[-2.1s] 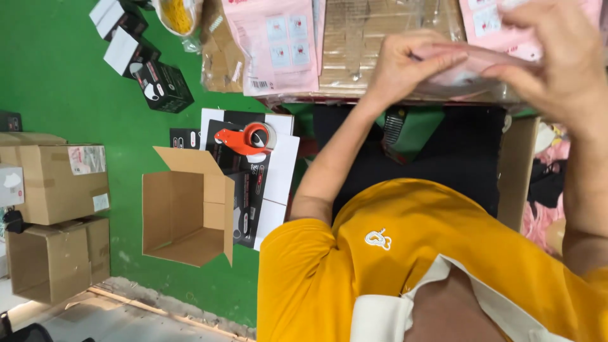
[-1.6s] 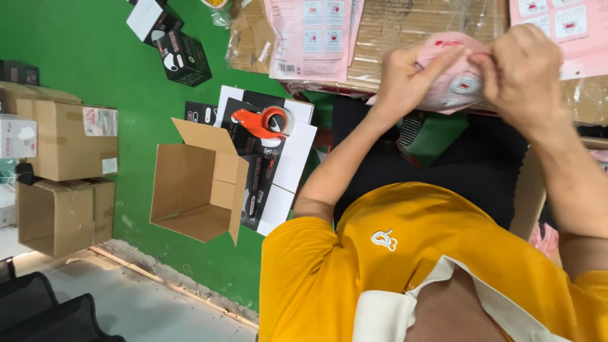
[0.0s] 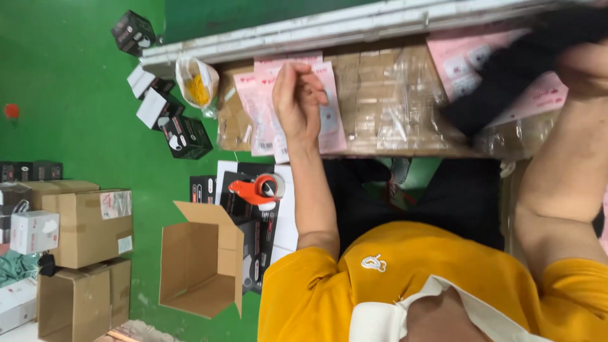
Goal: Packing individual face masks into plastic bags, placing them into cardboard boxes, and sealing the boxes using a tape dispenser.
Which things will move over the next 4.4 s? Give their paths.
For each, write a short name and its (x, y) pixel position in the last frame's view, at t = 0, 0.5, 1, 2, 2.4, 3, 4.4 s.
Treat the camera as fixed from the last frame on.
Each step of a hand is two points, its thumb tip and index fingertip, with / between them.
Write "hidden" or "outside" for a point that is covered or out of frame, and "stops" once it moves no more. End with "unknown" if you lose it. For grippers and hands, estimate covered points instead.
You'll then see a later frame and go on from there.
pink mask pouch: hidden hidden hidden hidden hidden (508, 67) (490, 112)
stack of black face masks: (518, 68) (418, 102) (407, 112) (598, 124) (601, 108) (550, 76) hidden
left hand: (293, 76)/(311, 74) (360, 117)/(395, 86) (398, 125)/(383, 86) (503, 75)/(493, 82) unknown
right hand: (500, 23)/(512, 7) (445, 91)/(458, 74) (418, 128)/(427, 100) (585, 116)/(588, 108) (579, 116)/outside (557, 85)/(567, 60) (527, 116)/(527, 111)

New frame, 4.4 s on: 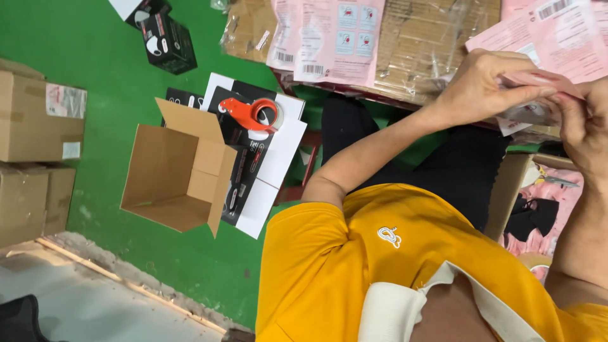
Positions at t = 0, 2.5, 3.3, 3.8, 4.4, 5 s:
pink mask pouch: (537, 90) (364, 46) stops
stack of black face masks: hidden (441, 63) (451, 47) (484, 65) (448, 63) (496, 89)
left hand: (548, 89)/(553, 77) (432, 83)/(421, 13) (430, 59)/(406, 2) (389, 49)/(426, 16) (438, 83)/(435, 25) (494, 86)/(514, 54)

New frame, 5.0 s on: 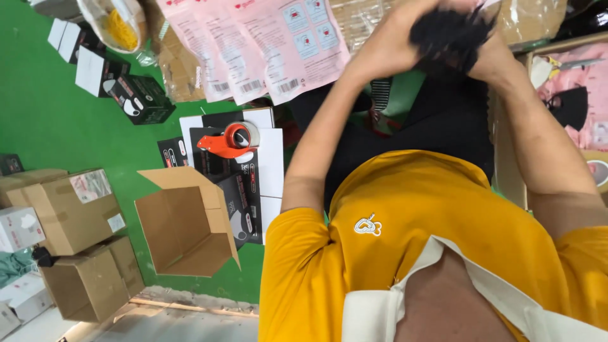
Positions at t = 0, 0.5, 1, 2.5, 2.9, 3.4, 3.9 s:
pink mask pouch: (296, 40) (296, 40) (296, 40) (296, 40) (296, 40) (296, 40) (283, 66)
pink mask pouch: hidden outside (456, 9) (450, 71) (419, 57) (378, 57) (330, 29)
stack of black face masks: (449, 40) (599, 15) outside hidden hidden hidden hidden
left hand: (443, 41)/(449, 3) outside outside (474, 51)/(475, 33) (425, 26)/(425, 11) (338, 24)/(349, 15) (281, 40)/(225, 54)
right hand: (442, 45)/(448, 28) (576, 19)/outside outside (477, 52)/(489, 47) (442, 32)/(451, 21) (436, 7)/(444, 9) (343, 31)/outside

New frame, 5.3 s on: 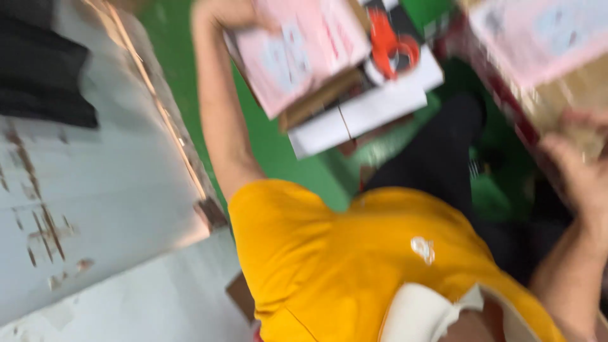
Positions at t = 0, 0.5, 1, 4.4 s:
pink mask pouch: (546, 33) (546, 33) (557, 44) (321, 97)
pink mask pouch: (299, 49) (299, 76) (317, 85) hidden
left hand: (275, 32)/(277, 27) (289, 75)/(284, 59) (522, 8)/outside (562, 169)/outside
right hand: (545, 143)/(568, 128) (486, 155)/(516, 106) (526, 68)/outside (573, 173)/outside

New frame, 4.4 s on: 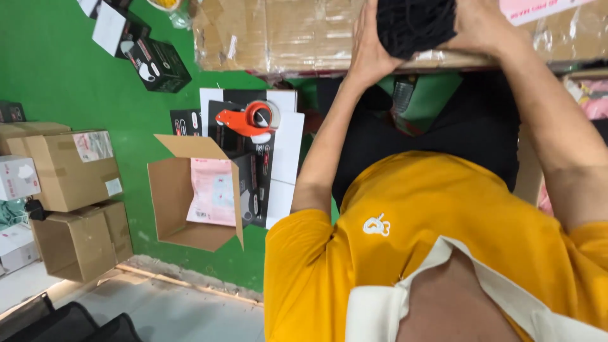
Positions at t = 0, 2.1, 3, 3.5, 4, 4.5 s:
pink mask pouch: hidden hidden hidden outside outside (553, 42)
stack of black face masks: (415, 24) (414, 39) (526, 26) outside outside (592, 23)
left hand: (415, 55)/outside (410, 68)/(383, 10) (522, 34)/outside outside outside (564, 43)/outside
right hand: (428, 47)/outside (419, 61)/(436, 16) (515, 46)/(529, 27) outside outside (588, 47)/(584, 14)

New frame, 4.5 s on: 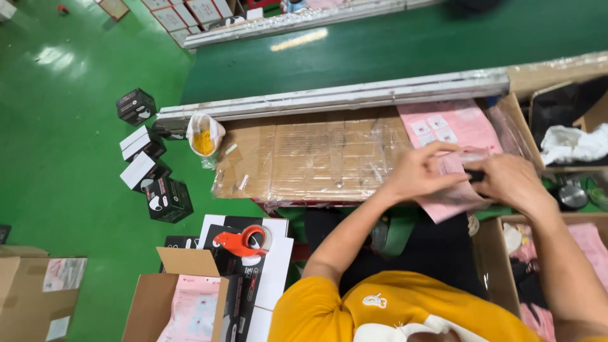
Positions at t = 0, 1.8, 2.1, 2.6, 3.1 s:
pink mask pouch: (456, 182) (292, 148) (315, 128) stops
left hand: (452, 178)/(452, 144) (254, 139)/(226, 137) (327, 72)/(305, 51) (362, 61)/(340, 37) (392, 130)/(365, 67)
right hand: (477, 187)/(468, 170) (428, 181)/(433, 168) (442, 108)/(459, 82) unknown

